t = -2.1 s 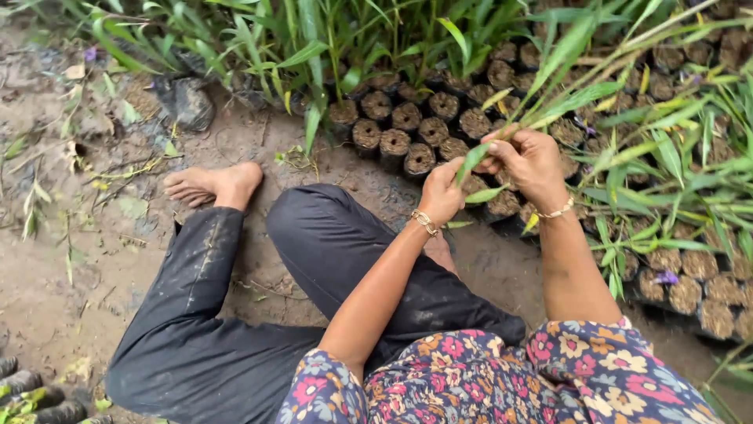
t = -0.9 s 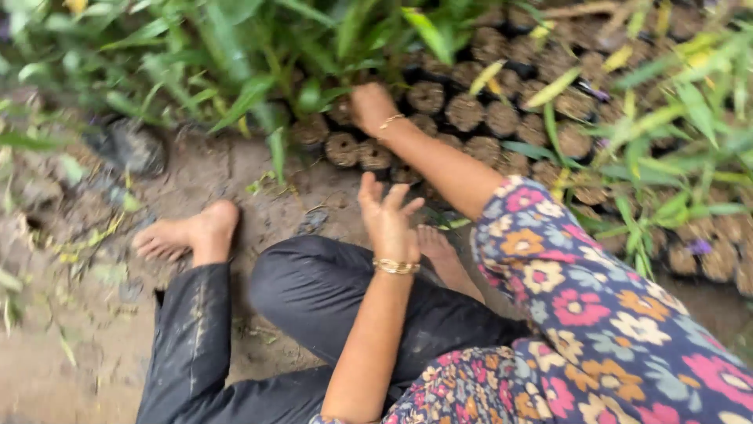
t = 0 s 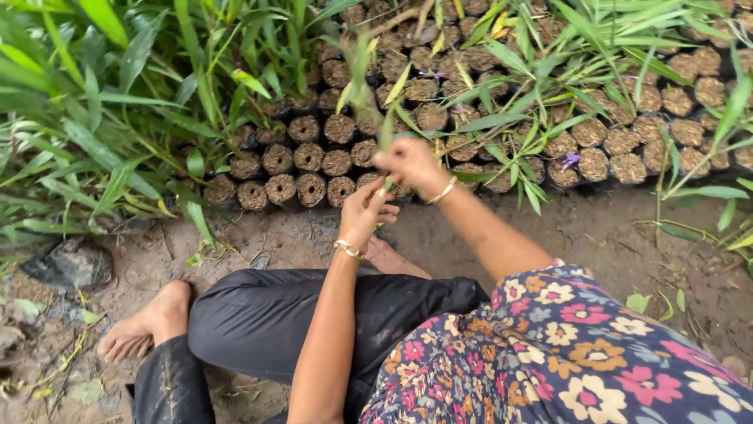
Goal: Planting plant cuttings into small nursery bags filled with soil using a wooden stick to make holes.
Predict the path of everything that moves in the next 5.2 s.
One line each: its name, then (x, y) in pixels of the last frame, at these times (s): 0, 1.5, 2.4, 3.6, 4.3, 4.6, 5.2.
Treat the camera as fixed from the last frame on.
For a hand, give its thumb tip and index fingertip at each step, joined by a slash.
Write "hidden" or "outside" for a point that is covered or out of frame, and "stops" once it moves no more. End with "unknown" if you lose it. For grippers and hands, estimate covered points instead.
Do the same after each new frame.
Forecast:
bunch of leafy green cuttings: (371, 106) (398, 95) (373, 101) (376, 127) (367, 112) (407, 116) (438, 121)
left hand: (382, 192)/(382, 185) (387, 188)/(389, 175) (372, 185)/(376, 171) (305, 188)/(280, 164) (342, 189)/(340, 182) (354, 189)/(354, 184) (347, 190)/(348, 183)
right hand: (378, 154)/(392, 162) (390, 157)/(401, 138) (364, 170)/(360, 164) (420, 173)/(420, 172) (484, 115)/(477, 114) (432, 162)/(424, 160) (459, 110)/(449, 96)

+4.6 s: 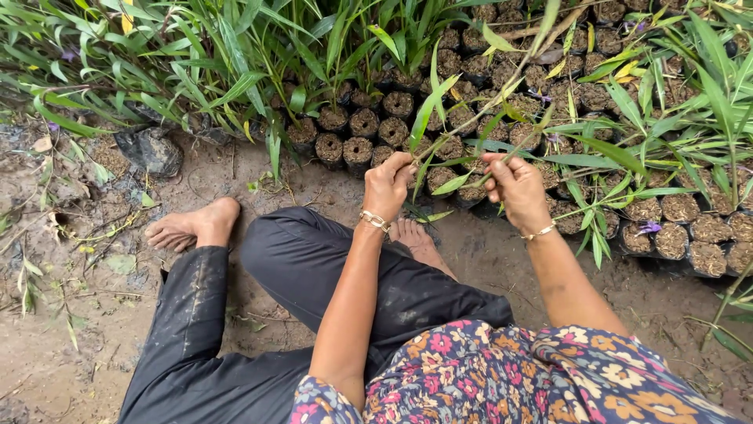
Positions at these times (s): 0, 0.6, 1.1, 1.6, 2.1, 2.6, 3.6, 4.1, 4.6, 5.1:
bunch of leafy green cuttings: (485, 108) (517, 120) (515, 103) (486, 109) (465, 102) (422, 36) (371, 44) hidden hidden hidden
left hand: (413, 169)/(414, 164) (406, 168)/(408, 161) (428, 178)/(432, 163) (434, 182)/(441, 180) (443, 183)/(444, 172) (383, 155)/(350, 135) (380, 155)/(348, 128) (381, 155)/(353, 135) (428, 160)/(419, 143) (436, 170)/(436, 161)
right hand: (496, 161)/(487, 157) (540, 114)/(535, 98) (492, 136)/(483, 136) (459, 149)/(455, 145) (447, 146)/(445, 144) (401, 88)/(403, 92) (380, 90)/(382, 72) (590, 80)/(595, 65) (571, 106)/(575, 122) (613, 133)/(621, 141)

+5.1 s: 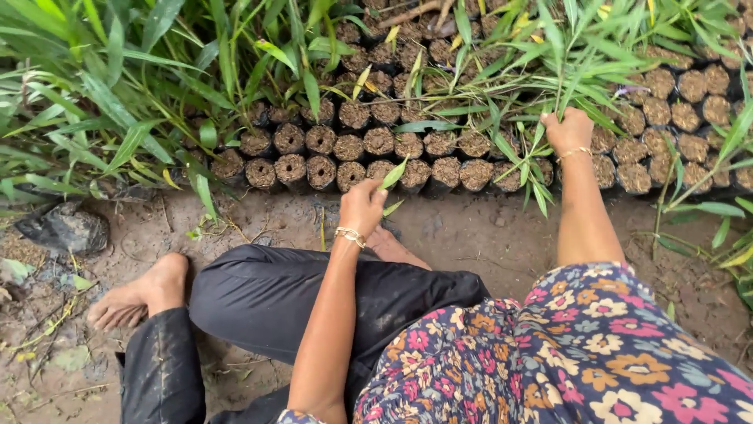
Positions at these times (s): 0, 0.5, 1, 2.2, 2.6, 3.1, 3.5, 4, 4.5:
bunch of leafy green cuttings: (571, 65) (368, 96) (342, 111) (387, 106) (284, 89) (271, 70) (276, 68) (260, 67) hidden
bunch of leafy green cuttings: hidden hidden hidden hidden hidden hidden hidden (513, 63) (471, 71)
left hand: (385, 192)/(384, 182) (383, 191)/(389, 191) (368, 184)/(373, 190) (374, 183)/(377, 187) (300, 173)/(288, 163) (289, 172)/(251, 167) (291, 175)/(259, 166) (306, 176)/(294, 161) (357, 181)/(357, 174)
right hand: (547, 116)/(557, 121) (367, 178)/(366, 182) (476, 76)/(472, 87) (401, 175)/(392, 146) (302, 132)/(303, 133) (302, 122)/(301, 121) (288, 146)/(295, 128) (380, 103)/(384, 101) (413, 116)/(412, 129)

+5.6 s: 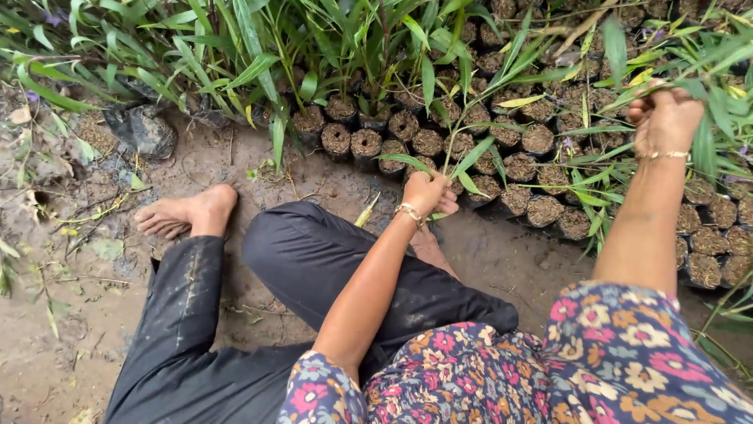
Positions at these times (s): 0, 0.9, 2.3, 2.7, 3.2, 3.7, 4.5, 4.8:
bunch of leafy green cuttings: (471, 106) (492, 122) (277, 41) (234, 55) (253, 49) (368, 24) stops
bunch of leafy green cuttings: hidden hidden hidden hidden hidden (597, 120) (459, 81) (464, 106)
left hand: (441, 177)/(447, 189) (445, 185)/(450, 171) (308, 98)/(302, 87) (305, 103)/(296, 90) (311, 102)/(249, 102) (465, 190)/(461, 174) (437, 149)/(444, 152) (426, 160)/(433, 156)
right hand: (649, 82)/(646, 85) (475, 143)/(472, 141) (352, 137)/(354, 128) (345, 141)/(338, 124) (332, 125)/(323, 110) (555, 147)/(554, 150) (557, 150)/(563, 129) (493, 156)/(494, 154)

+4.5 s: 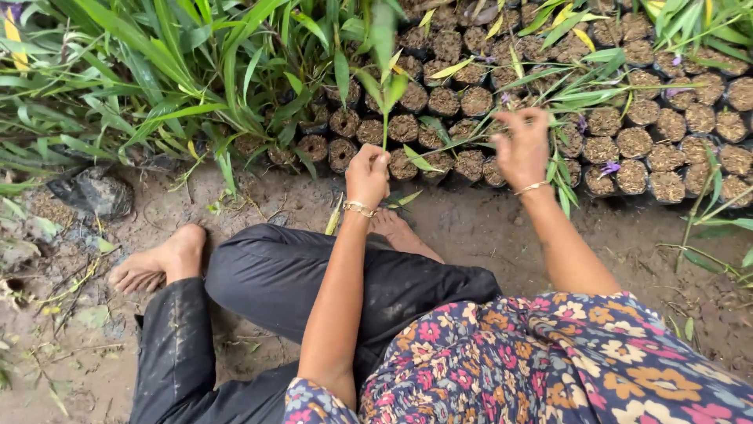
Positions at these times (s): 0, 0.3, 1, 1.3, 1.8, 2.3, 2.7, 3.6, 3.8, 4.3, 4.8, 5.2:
bunch of leafy green cuttings: (386, 94) (399, 116) (451, 115) (436, 110) (358, 73) (326, 72) (294, 67) hidden hidden hidden hidden hidden
large pile of leafy cuttings: (700, 24) (700, 24) (700, 24) (700, 24) (700, 24) (700, 24) (700, 24) outside outside (570, 61) stops
bunch of leafy green cuttings: hidden hidden hidden hidden hidden hidden hidden hidden hidden outside (598, 33) (499, 79)
left hand: (382, 161)/(390, 162) (376, 173)/(382, 168) (409, 183)/(416, 182) (403, 175)/(407, 168) (341, 162)/(318, 157) (327, 153)/(301, 153) (319, 163)/(294, 159) (408, 131)/(400, 109) (414, 121)/(408, 104) (410, 139)/(406, 120) (428, 173)/(431, 162) (420, 153)/(428, 154)
right hand: (496, 137)/(496, 117) (441, 155)/(441, 153) (430, 144)/(438, 137) (429, 158)/(425, 145) (350, 112)/(352, 116) (337, 130)/(338, 112) (322, 132)/(322, 128) outside (609, 20)/(637, 7) (680, 145)/(672, 161) (591, 67)/(575, 62) (440, 115)/(428, 114)

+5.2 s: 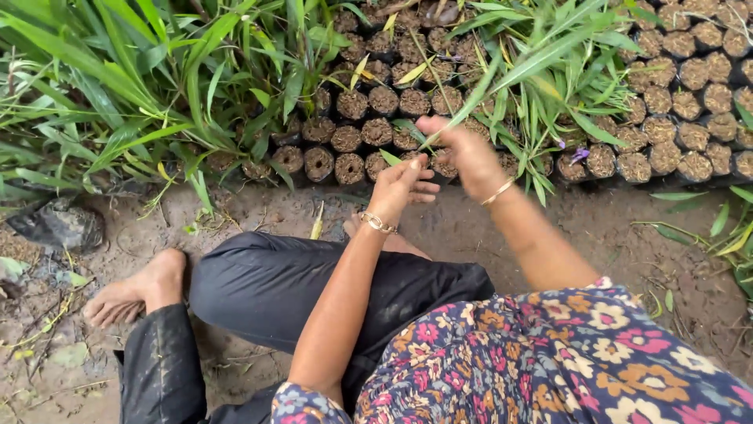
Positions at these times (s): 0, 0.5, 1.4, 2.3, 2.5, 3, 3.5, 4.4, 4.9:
bunch of leafy green cuttings: (494, 85) (419, 94) (386, 81) (376, 113) (376, 107) (430, 111) (366, 93) (284, 96) (250, 93)
left hand: (417, 164)/(425, 164) (403, 171)/(411, 175) (398, 163)/(407, 164) (374, 174)/(382, 172) (374, 174)/(382, 173) (399, 180)/(405, 177) (349, 176)/(356, 169) (286, 134)/(275, 124) (260, 146)/(218, 131)
right hand: (438, 124)/(424, 124) (447, 135)/(454, 129) (535, 141)/(544, 133) (537, 133)/(556, 103) (513, 152)/(511, 136) (450, 127)/(440, 129) (346, 140)/(342, 139) (299, 166)/(310, 162) (281, 174)/(274, 166)

